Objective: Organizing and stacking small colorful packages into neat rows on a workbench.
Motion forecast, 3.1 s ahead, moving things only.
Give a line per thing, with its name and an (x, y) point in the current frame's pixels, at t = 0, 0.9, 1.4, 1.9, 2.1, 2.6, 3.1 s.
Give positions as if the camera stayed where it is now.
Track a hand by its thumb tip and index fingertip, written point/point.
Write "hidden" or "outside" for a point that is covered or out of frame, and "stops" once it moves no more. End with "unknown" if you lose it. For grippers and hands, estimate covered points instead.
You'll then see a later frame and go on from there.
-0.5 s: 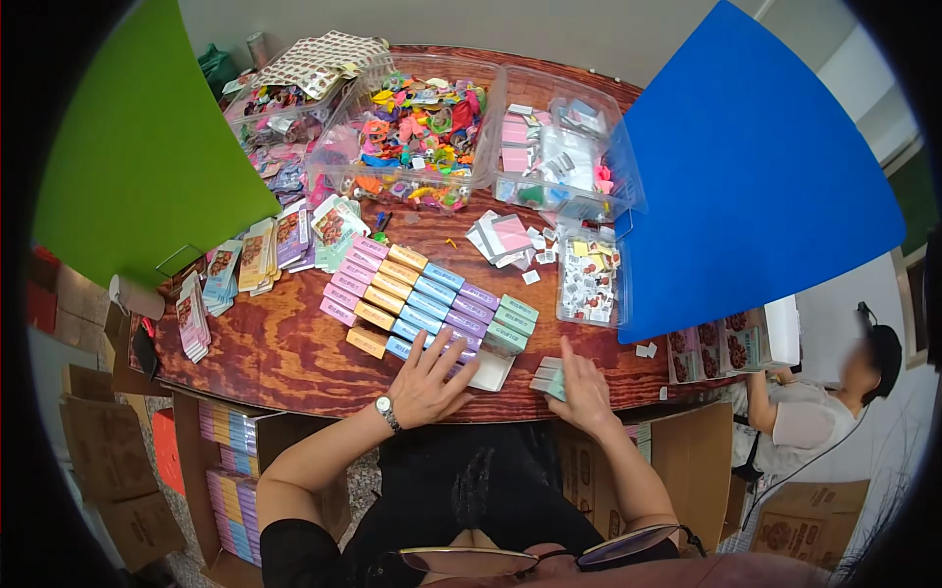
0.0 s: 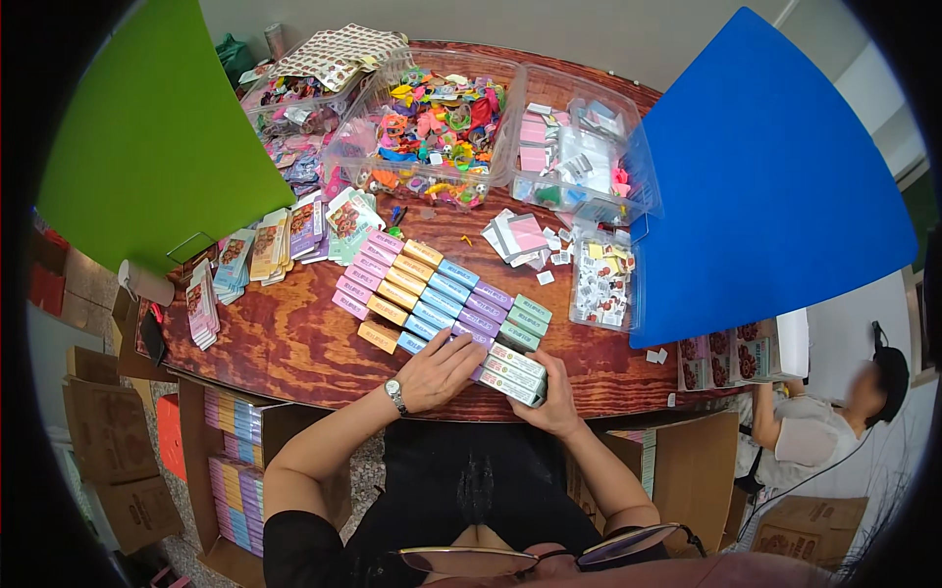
bunch of mint green packages: (512, 375) (490, 375) (502, 372) stops
block of pastel packages: (431, 301) (431, 301) (431, 301) (431, 308) (425, 312) (426, 320) (434, 314)
left hand: (467, 379)/(481, 351) (472, 381)/(484, 339) (453, 379)/(445, 342) (438, 340)/(386, 313) (442, 340)/(391, 313) (447, 344)/(380, 321) (454, 343)/(371, 317)
right hand: (512, 397)/(537, 352) (488, 389)/(490, 324) (505, 353)/(512, 299) (469, 315)/(465, 263) (439, 319)/(421, 270) (395, 318)/(372, 283) (387, 284)/(367, 243)

